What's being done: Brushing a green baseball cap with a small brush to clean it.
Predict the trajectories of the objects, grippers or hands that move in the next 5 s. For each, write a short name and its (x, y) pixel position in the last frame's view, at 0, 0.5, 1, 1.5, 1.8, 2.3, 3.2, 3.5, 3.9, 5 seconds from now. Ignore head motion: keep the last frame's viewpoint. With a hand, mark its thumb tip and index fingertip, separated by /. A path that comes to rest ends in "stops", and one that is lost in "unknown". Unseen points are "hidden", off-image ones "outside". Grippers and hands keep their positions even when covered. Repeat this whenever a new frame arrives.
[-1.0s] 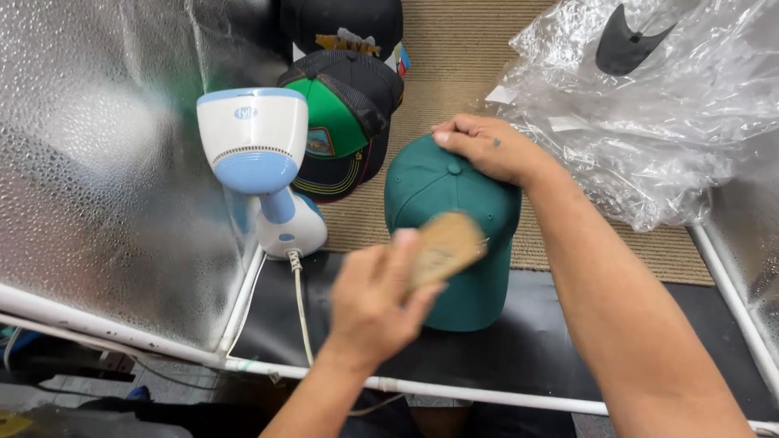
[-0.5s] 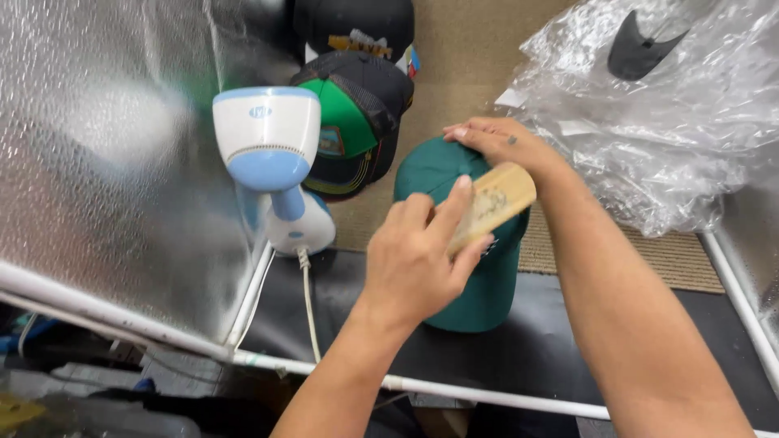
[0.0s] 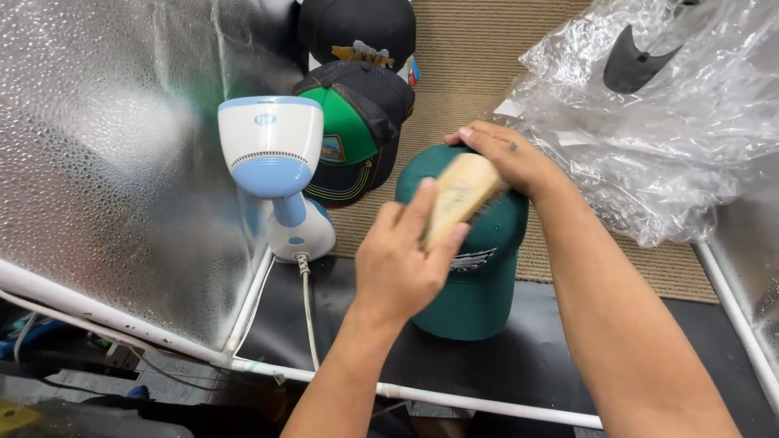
small wooden brush: (458, 202) (419, 184) (470, 128) (444, 129) (477, 134) (540, 144) (564, 226) (551, 169) (544, 218) (520, 151)
left hand: (463, 230)/(430, 183) (422, 193)/(387, 169) (488, 237)/(451, 204) (490, 243)/(455, 208) (492, 242)/(459, 208) (423, 147)/(425, 139) stops
right hand: (457, 133)/(444, 144) (470, 125)/(469, 113) (488, 153)/(488, 123) (458, 141)/(460, 138) (480, 147)/(485, 153) (535, 151)/(538, 140) (566, 240)/(575, 209) (518, 200)/(525, 173) (527, 186)/(524, 188) (516, 145)/(514, 146)

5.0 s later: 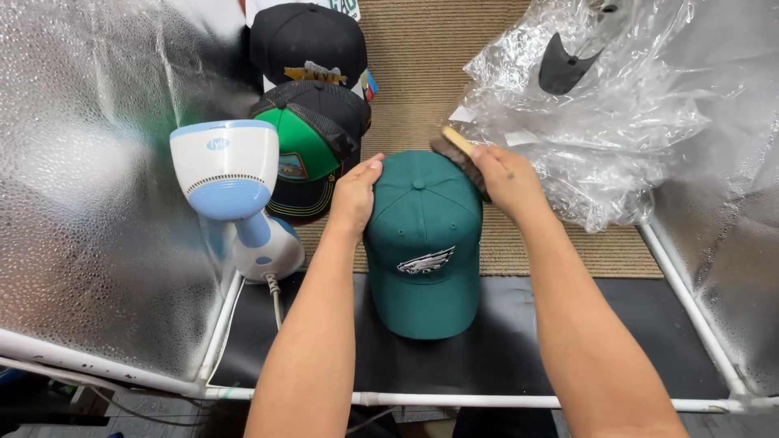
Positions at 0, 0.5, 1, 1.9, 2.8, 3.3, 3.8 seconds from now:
green baseball cap with eagle logo: (424, 241) (425, 242) (425, 242) (429, 239) (426, 236) (428, 236) (427, 225)
small wooden brush: (464, 157) (487, 247) (550, 256) (537, 259) stops
left hand: (383, 164)/(386, 153) (383, 165)/(386, 156) (386, 163)/(384, 162) (394, 176)/(366, 197) (386, 173)/(365, 152) (388, 175)/(371, 148) (384, 171)/(365, 187)
right hand: (469, 150)/(468, 151) (494, 265)/(509, 242) (572, 251)/(576, 256) (461, 185)/(468, 194) (451, 182)/(451, 169) (455, 185)/(454, 159) (458, 177)/(463, 176)

